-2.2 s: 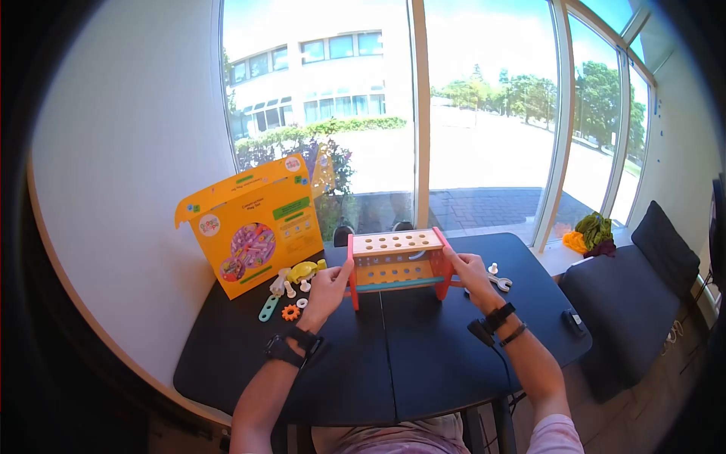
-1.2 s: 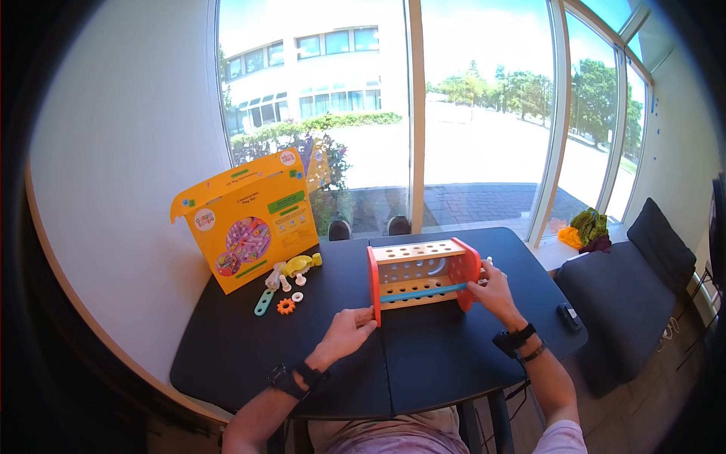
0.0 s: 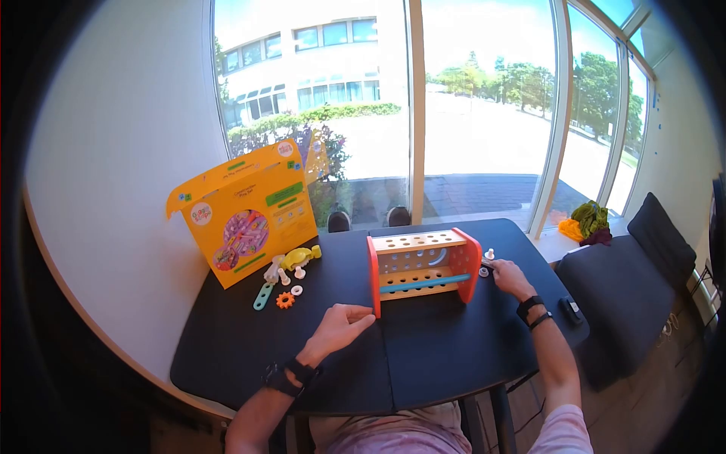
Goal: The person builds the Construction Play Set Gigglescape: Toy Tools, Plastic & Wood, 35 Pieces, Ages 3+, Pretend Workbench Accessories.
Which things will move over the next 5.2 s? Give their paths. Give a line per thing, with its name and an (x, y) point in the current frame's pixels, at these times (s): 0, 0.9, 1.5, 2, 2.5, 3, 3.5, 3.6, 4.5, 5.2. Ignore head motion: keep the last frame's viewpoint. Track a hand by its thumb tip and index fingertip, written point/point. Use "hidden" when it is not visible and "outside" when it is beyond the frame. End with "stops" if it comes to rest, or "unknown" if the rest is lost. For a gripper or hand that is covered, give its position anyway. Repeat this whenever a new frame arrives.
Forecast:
gray toy wrench: (488, 263) (516, 292) (522, 280) (425, 292) (388, 313) (396, 312) (394, 315) (391, 320) (402, 289) (390, 275)
white toy nut: (297, 291) (299, 289) (322, 288) (357, 301) (357, 313) (358, 313) (368, 313) (368, 311) (392, 269) hidden
left hand: (372, 318)/(371, 312) (299, 289)/(292, 281) (324, 296)/(322, 281) (353, 308)/(364, 288) (351, 322)/(365, 303) (351, 320)/(365, 302) (357, 314)/(375, 313) (356, 311)/(374, 313) (327, 281)/(336, 312) (293, 273)/(285, 267)
right hand: (494, 271)/(492, 268) (513, 288)/(516, 278) (522, 293)/(531, 288) (441, 306)/(433, 287) (415, 327)/(389, 312) (428, 327)/(399, 312) (423, 331)/(400, 314) (415, 340)/(397, 315) (412, 299)/(401, 290) (389, 269)/(390, 282)

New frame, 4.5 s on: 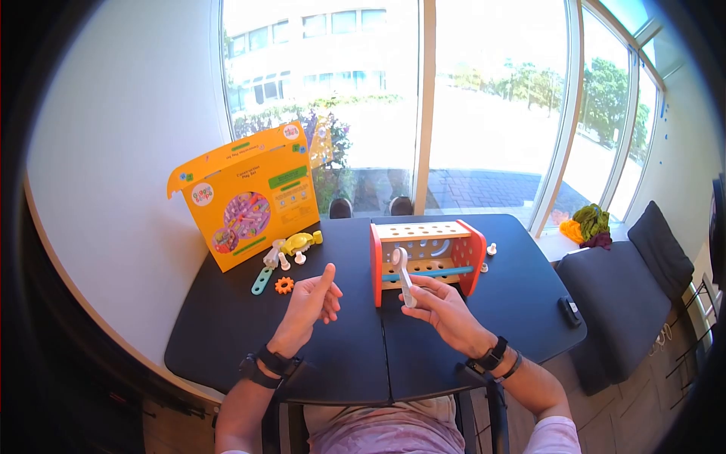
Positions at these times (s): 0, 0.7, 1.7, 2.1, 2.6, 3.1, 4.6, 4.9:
gray toy wrench: (405, 278) (393, 263) stops
white toy bolt: (299, 258) (299, 258) (346, 263) (365, 267) (369, 263) (369, 263) (371, 262) hidden
left hand: (329, 266)/(337, 298) (294, 258)/(286, 251) (349, 268)/(342, 267) (366, 269)/(362, 267) (368, 266)/(365, 257) (365, 268)/(366, 258) (365, 262)/(360, 249) (363, 260)/(358, 250)
right hand: (415, 288)/(404, 279) (393, 258)/(393, 271) (390, 254)/(395, 268) stops

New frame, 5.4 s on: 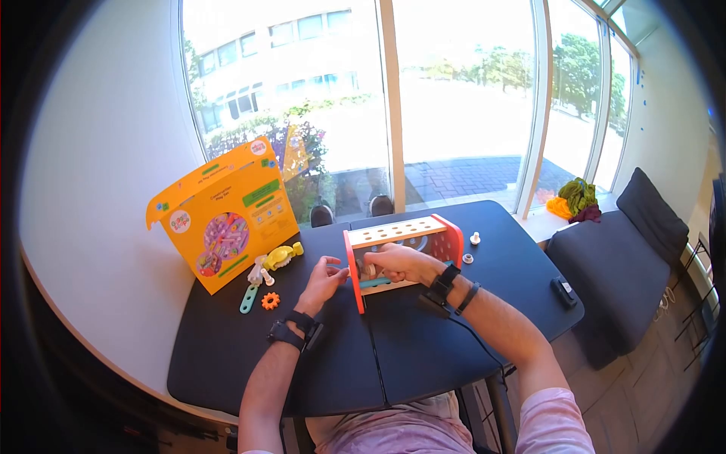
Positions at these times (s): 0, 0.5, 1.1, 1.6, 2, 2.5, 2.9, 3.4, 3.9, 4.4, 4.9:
wooden toy workbench with red sides: (403, 254) (403, 254) (398, 255) (372, 263) (367, 263) (364, 267) (360, 266) stops
gray toy wrench: (369, 267) (369, 268) (366, 262) (395, 226) (428, 219) (423, 224) (419, 225) (417, 226) (416, 228) (384, 259) (352, 292)
left hand: (347, 269)/(341, 262) (349, 268)/(337, 261) (343, 268)/(334, 261) (322, 277)/(325, 266) (301, 258)/(314, 259) (299, 260)/(312, 262) (296, 262)/(307, 264) (292, 263)/(305, 264) (291, 265)/(303, 264) (328, 285)/(332, 266) (350, 303)/(370, 293)
right hand: (365, 259)/(375, 275) (365, 258)/(373, 273) (373, 257)/(384, 272) (416, 243)/(404, 240) (440, 232)/(427, 236) (435, 239)/(423, 242) (433, 240)/(420, 243) unknown

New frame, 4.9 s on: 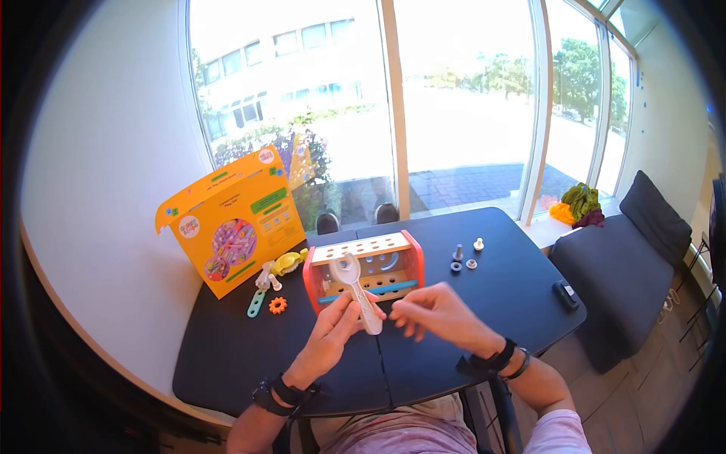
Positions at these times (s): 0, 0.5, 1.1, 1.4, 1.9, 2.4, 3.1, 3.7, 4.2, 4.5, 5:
gray toy wrench: (358, 294) (375, 306) (369, 301) (370, 300) (370, 303) (377, 302) (397, 313) (379, 282) (379, 274) (380, 271) (377, 266)
dark gray toy nut: (456, 267) (454, 266) (433, 257) (398, 285) (394, 289) (394, 287) (396, 284) (376, 261) (378, 258) hidden hidden
dark gray toy bolt: (458, 253) (458, 253) (458, 253) (458, 253) (458, 253) (458, 253) hidden hidden (431, 214) (385, 210) (372, 232)
left hand: (357, 304)/(376, 295) (370, 319)/(378, 307) (357, 317)/(359, 300) (358, 316)/(360, 296) (355, 319)/(361, 296) (368, 324)/(369, 299) (389, 326)/(409, 316) (372, 287)/(388, 284) (371, 276)/(386, 274) (372, 267)/(386, 267) (369, 262)/(381, 260)
right hand: (398, 303)/(392, 315) (459, 265)/(459, 263) (437, 262)/(434, 260) (410, 279)/(402, 283) (408, 281)/(397, 287) (408, 279)/(394, 287) (440, 235)/(441, 263) (460, 261)/(456, 258) (426, 217)/(426, 208) (383, 202)/(383, 199) (371, 224)/(373, 221)

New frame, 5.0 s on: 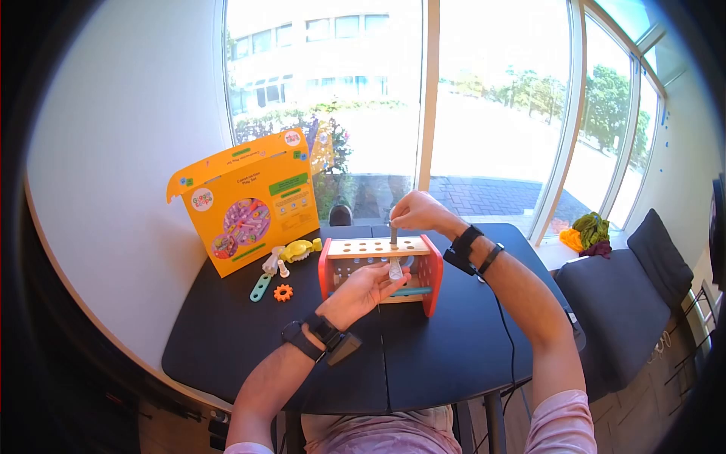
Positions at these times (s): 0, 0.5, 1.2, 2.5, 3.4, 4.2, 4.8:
right hand: (394, 224)/(395, 221) (395, 230)/(393, 226) (389, 233)/(400, 231) (384, 226)/(402, 225) (381, 229)/(402, 230) (381, 230)/(403, 232) (384, 235)/(407, 238)

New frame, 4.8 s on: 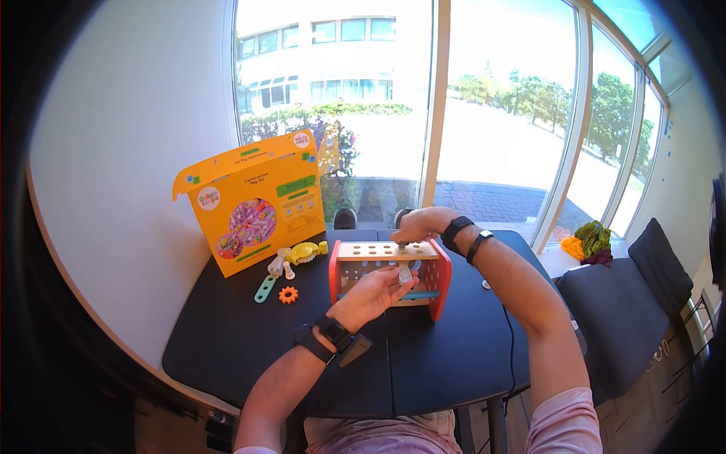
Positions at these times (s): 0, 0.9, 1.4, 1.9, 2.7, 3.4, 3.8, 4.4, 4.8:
gray toy wrench: (405, 272) (404, 272) (405, 272) (406, 272) (405, 273) (405, 272) (405, 279) (404, 281) (418, 290)
left hand: (396, 266)/(408, 265) (396, 266)/(408, 265) (396, 266)/(408, 265) (396, 266)/(408, 265) (396, 267)/(408, 266) (396, 266)/(409, 266) (399, 280)/(411, 277) (398, 292)/(412, 283) (407, 300)/(423, 294)
right hand: (393, 240)/(415, 243) (393, 239)/(415, 242) (393, 239)/(413, 240) (392, 239)/(413, 245) (394, 242)/(411, 244) (395, 243)/(409, 245) (392, 243)/(411, 244) (427, 264)/(440, 268) (436, 299)/(426, 286)

